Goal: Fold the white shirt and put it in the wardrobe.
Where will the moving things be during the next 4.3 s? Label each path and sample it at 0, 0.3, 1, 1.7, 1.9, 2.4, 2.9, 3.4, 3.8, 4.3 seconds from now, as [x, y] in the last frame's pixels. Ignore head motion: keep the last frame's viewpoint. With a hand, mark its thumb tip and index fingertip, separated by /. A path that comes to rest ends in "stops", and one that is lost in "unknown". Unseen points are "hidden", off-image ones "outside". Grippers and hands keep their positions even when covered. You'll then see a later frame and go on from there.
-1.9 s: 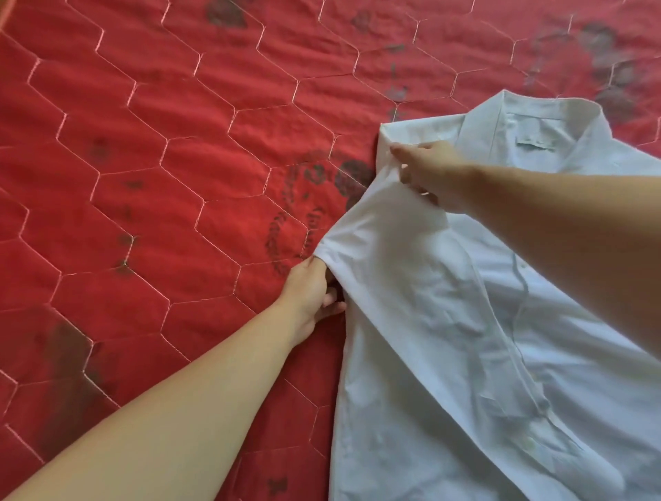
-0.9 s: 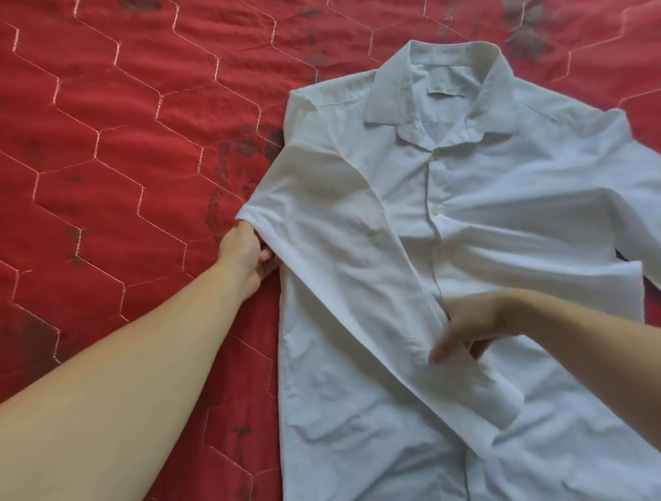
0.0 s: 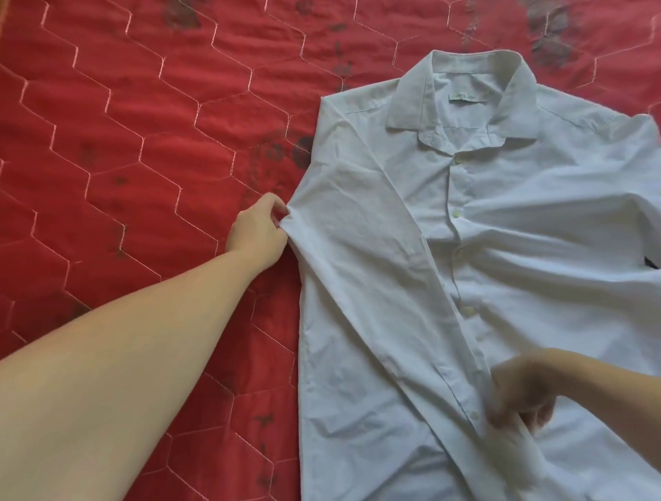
white button-up shirt: [465, 289] [462, 300] [486, 364] [513, 429] [511, 417] [509, 405] [517, 404] [556, 375] outside outside
left hand: [274, 224]/[288, 212] [291, 239]/[302, 263] [345, 495]/[333, 470] [378, 485]/[383, 443] [431, 487]/[433, 456] outside [452, 500]/outside outside outside outside
right hand: [498, 422]/[503, 427] [464, 415]/[459, 397] outside/[460, 481] outside/[516, 460] [514, 473]/[502, 462] [503, 497]/[485, 471] outside outside outside outside

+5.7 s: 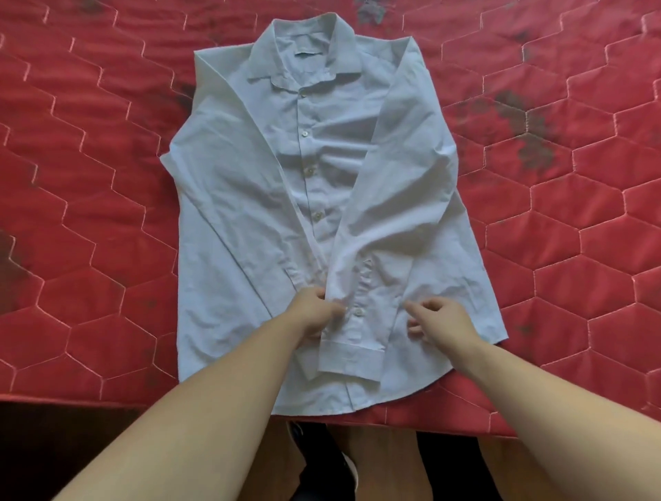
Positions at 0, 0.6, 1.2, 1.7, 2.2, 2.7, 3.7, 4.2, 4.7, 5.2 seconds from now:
white button-up shirt: [322, 222] [317, 213] [340, 213] [344, 192] [338, 194] [349, 186] [342, 197] [342, 182] [348, 216] [353, 246]
left hand: [343, 312]/[346, 303] [298, 285]/[295, 280] [421, 65]/[398, 77] [422, 58]/[404, 79] [408, 40]/[404, 61] [399, 59]/[391, 36] [253, 63]/[245, 40] [279, 38]/[275, 45] [271, 139]/[276, 134] [245, 133]/[214, 145]
right hand: [402, 303]/[408, 319] [390, 234]/[383, 245] [444, 160]/[425, 163] [468, 113]/[448, 110] [449, 105]/[422, 108] [469, 99]/[481, 89] [389, 57]/[392, 25] [395, 34]/[397, 34] [430, 129]/[438, 122] [425, 115]/[434, 132]

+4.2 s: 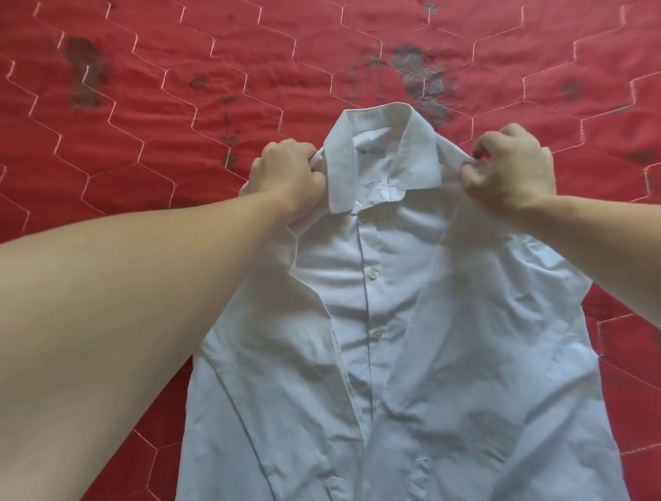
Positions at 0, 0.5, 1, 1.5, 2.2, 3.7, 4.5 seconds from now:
white button-up shirt: [387, 356] [401, 440] [402, 459] [404, 455] [399, 445] [417, 464] [409, 490]
left hand: [311, 165]/[305, 178] [293, 314]/[301, 314] [258, 295]/[217, 298] [236, 307]/[240, 300] [217, 289]/[227, 297] [439, 427]/[441, 383] outside
right hand: [469, 162]/[470, 158] [526, 311]/[544, 314] [519, 291]/[527, 307] [455, 320]/[452, 343] [439, 357]/[426, 354] [557, 323]/[548, 350] outside

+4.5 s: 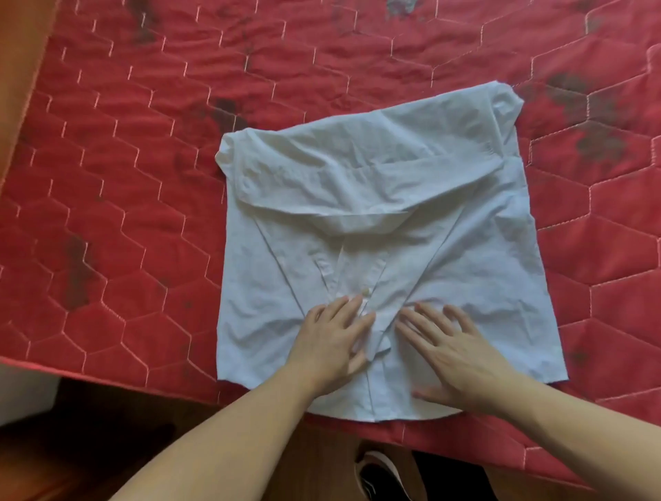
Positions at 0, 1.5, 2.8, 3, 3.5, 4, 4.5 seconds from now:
white button-up shirt: [377, 263] [367, 260] [377, 177] [374, 174] [356, 177] [345, 173] [356, 174]
left hand: [363, 354]/[366, 326] [289, 355]/[292, 356] [276, 125]/[276, 121] [348, 144]/[346, 119] [354, 151]/[348, 121] [439, 178]/[441, 149] [369, 188]/[363, 162]
right hand: [419, 398]/[412, 332] [466, 341]/[473, 359] [432, 96]/[434, 103] [419, 94]/[434, 100] [460, 113]/[473, 108] [499, 93]/[499, 92] [420, 182]/[418, 164]

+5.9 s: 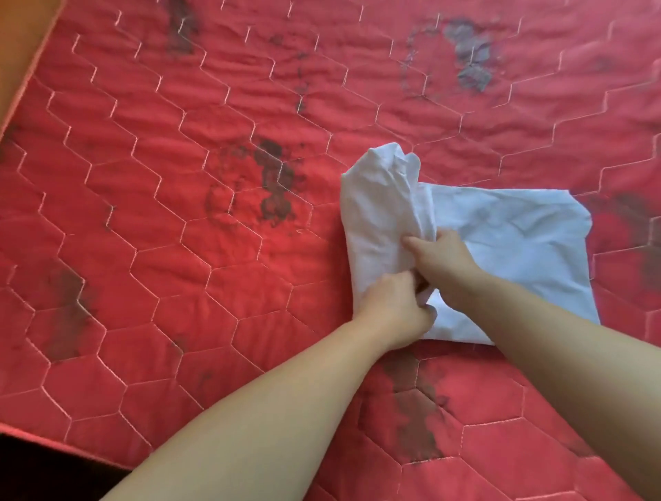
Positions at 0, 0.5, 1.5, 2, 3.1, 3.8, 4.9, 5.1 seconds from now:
white button-up shirt: [465, 253] [473, 262] [488, 259] [438, 251] [431, 261] [497, 268] [467, 308] [450, 312]
left hand: [423, 304]/[428, 293] [426, 342]/[426, 333] [531, 263]/[532, 294] [451, 262]/[456, 268] [387, 280]/[378, 264] [512, 265]/[463, 239] [445, 354]/[441, 323] [429, 360]/[421, 325]
right hand: [406, 243]/[403, 250] [424, 269]/[419, 269] [580, 309]/[602, 325] [457, 333]/[460, 322] [434, 283]/[428, 255] [560, 262]/[493, 271] [483, 268]/[481, 281] [472, 250]/[468, 260]

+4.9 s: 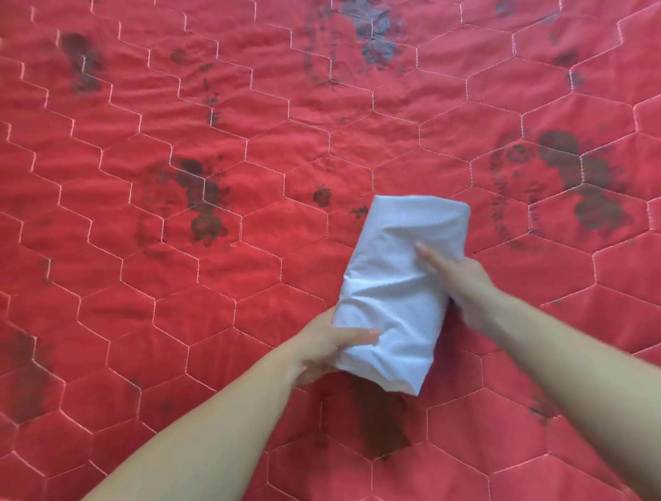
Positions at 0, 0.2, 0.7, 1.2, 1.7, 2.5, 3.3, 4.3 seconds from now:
white button-up shirt: [401, 289] [388, 296] [395, 217] hidden hidden hidden hidden hidden
left hand: [383, 341]/[383, 309] [368, 350]/[365, 314] [369, 308]/[370, 245] unknown
right hand: [409, 245]/[419, 256] [399, 228]/[409, 237] [425, 85]/[406, 120] unknown

